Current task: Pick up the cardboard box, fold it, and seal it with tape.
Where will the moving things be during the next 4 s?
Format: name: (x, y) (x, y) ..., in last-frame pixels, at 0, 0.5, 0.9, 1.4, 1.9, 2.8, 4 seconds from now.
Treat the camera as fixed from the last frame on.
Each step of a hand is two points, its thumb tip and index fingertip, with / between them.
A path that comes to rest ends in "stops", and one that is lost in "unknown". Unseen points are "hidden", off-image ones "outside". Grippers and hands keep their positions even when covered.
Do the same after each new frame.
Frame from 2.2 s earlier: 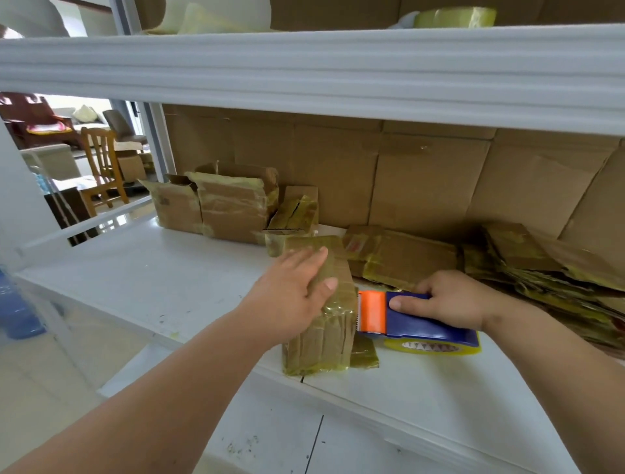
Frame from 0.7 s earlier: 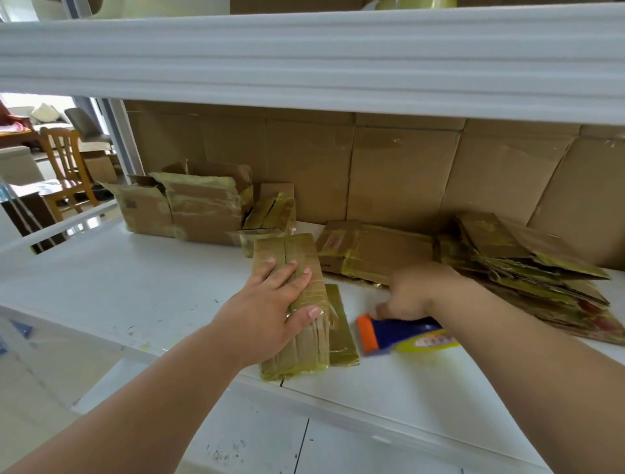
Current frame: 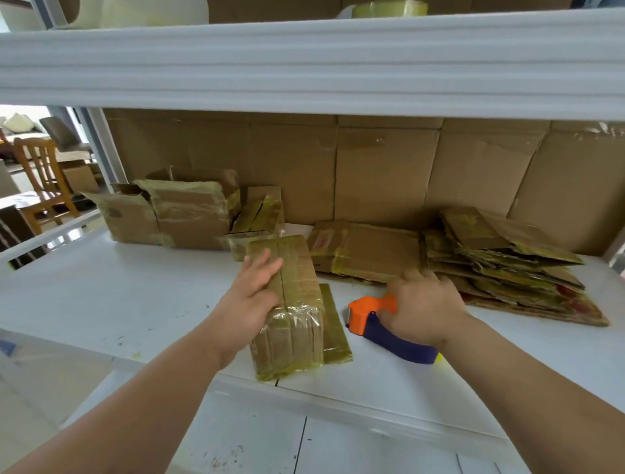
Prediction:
orange and blue tape dispenser: (395, 330) (414, 319) stops
left hand: (274, 291)/(282, 254) (257, 260)/(246, 246) (235, 268)/(277, 282) (253, 321)/(262, 289) (269, 326)/(269, 303) (258, 330)/(266, 299) (269, 332)/(271, 284)
right hand: (377, 306)/(393, 300) (304, 355)/(311, 289) (311, 347)/(291, 304) (316, 302)/(303, 273) (308, 312)/(303, 279) (310, 310)/(302, 278) (300, 316)/(301, 288)

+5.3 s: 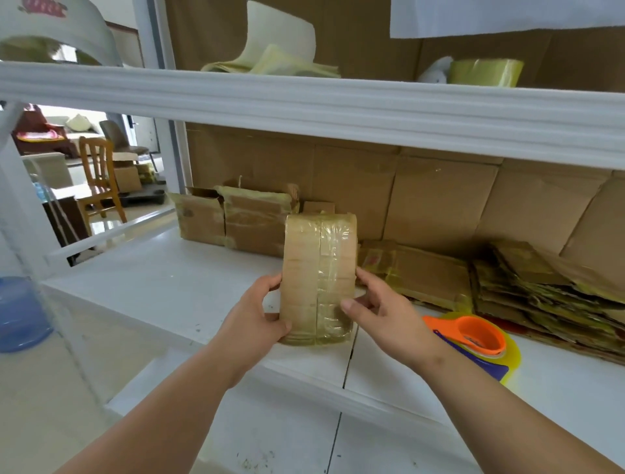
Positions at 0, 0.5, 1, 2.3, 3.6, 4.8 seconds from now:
small taped cardboard box: (318, 280) (265, 269) (248, 255) (211, 255) (198, 230) (198, 230)
left hand: (292, 322)/(292, 275) (215, 284)/(219, 242) (214, 302)/(235, 278) (146, 220)/(146, 224) (251, 239)/(245, 224) (369, 287)/(363, 273)
right hand: (340, 298)/(349, 262) (263, 288)/(269, 284) (279, 248)/(293, 254) (213, 251)/(220, 249) (310, 271)/(308, 267) (463, 298)/(465, 306)

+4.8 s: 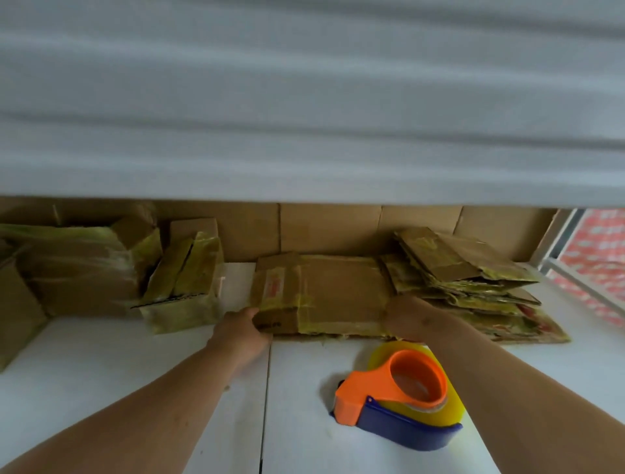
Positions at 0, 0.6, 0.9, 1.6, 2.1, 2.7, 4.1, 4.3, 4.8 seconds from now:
cardboard box with white shipping label: (324, 296) (313, 275) (307, 290) (242, 339) (194, 390) (201, 437) (213, 424) (214, 424) (257, 421)
left hand: (272, 334)/(261, 312) (262, 275)/(251, 268) (249, 300)/(245, 311) (47, 373)/(66, 415) outside (42, 421)/(43, 316) (130, 368)/(146, 303) (124, 362)/(149, 304) (214, 421)/(186, 304)
right hand: (385, 318)/(387, 323) (375, 277)/(392, 259) (374, 289)/(385, 263) (354, 293)/(346, 277) (290, 341)/(315, 301) (302, 381)/(284, 336) (257, 368)/(271, 317) (264, 349)/(271, 314) (309, 341)/(306, 302)

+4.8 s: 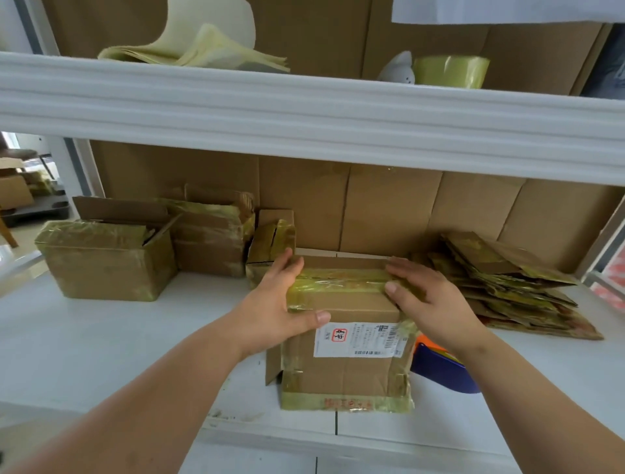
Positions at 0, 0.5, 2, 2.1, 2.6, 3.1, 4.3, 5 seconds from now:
orange and blue tape dispenser: (443, 363) (443, 363) (474, 337) (487, 321) (425, 268) (398, 277) (389, 263) (416, 258)
cardboard box with white shipping label: (346, 334) (372, 334) (356, 331) (357, 331) (360, 334) stops
left hand: (332, 315)/(304, 254) (362, 316)/(328, 256) (335, 294)/(337, 272) (335, 292)/(340, 278) (342, 290)/(341, 272) (349, 273)/(349, 265) (323, 261)/(327, 267) (308, 259)/(313, 264)
right hand: (386, 283)/(382, 262) (411, 281)/(405, 265) (466, 344)/(476, 341) (477, 322)/(487, 321) (422, 290)/(432, 280) (400, 298)/(407, 285) (385, 270)/(390, 262) (412, 253)/(413, 252)

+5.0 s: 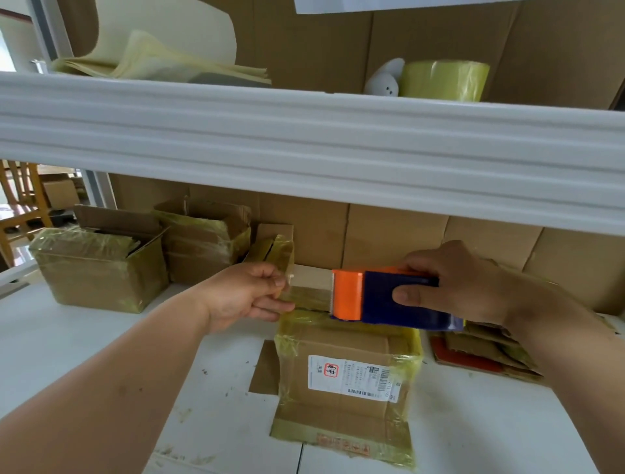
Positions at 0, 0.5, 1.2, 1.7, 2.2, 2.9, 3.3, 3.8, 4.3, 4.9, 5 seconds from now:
orange and blue tape dispenser: (393, 298) (448, 295) (457, 313) (454, 315) (453, 316) (479, 321) (502, 326) (565, 344) (527, 348) (522, 364) (524, 369)
left hand: (282, 285)/(288, 291) (265, 284)/(274, 290) (266, 302)/(266, 310) (267, 308)/(263, 317) (283, 336)/(277, 357) (374, 355)/(345, 284) (365, 373)/(342, 283) (364, 372)/(356, 288) (372, 378)/(371, 303) stops
right hand: (393, 289)/(398, 286) (435, 285)/(435, 285) (434, 296)/(441, 301) (429, 295)/(439, 304) (428, 298)/(439, 306) (431, 298)/(444, 308) (445, 304)/(455, 310) (524, 324)/(516, 331) (461, 333)/(487, 340) (441, 324)/(472, 339) (441, 323)/(473, 337)

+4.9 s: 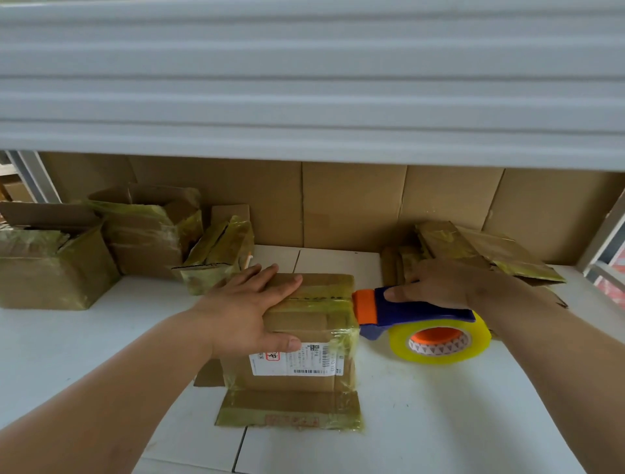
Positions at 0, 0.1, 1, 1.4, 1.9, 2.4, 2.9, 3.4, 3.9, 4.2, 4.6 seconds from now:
orange and blue tape dispenser: (423, 322) (425, 327) (401, 383) (391, 393) (391, 393) (391, 393) (391, 393) (435, 384) (502, 455) outside hidden
cardboard box with white shipping label: (290, 351) (289, 352) (287, 356) (283, 355) (283, 354) (272, 358) (305, 348) (303, 338) (311, 330) (321, 331) (319, 343)
left hand: (301, 347)/(302, 275) (301, 349)/(303, 275) (302, 350)/(302, 279) (253, 289)/(234, 257) (231, 312)/(243, 307) (229, 284)/(220, 277) (316, 294)/(305, 258) (324, 345)/(317, 280) (291, 332)/(309, 276) (312, 340)/(330, 277) (337, 318)/(337, 286)
right hand: (381, 290)/(413, 301) (381, 289)/(414, 299) (374, 315)/(379, 271) (309, 322)/(318, 281) (319, 323)/(337, 275) (321, 344)/(327, 288) (389, 301)/(391, 292) (421, 377)/(416, 324) (460, 391)/(435, 346) (497, 412)/(478, 368) (498, 407)/(466, 341)

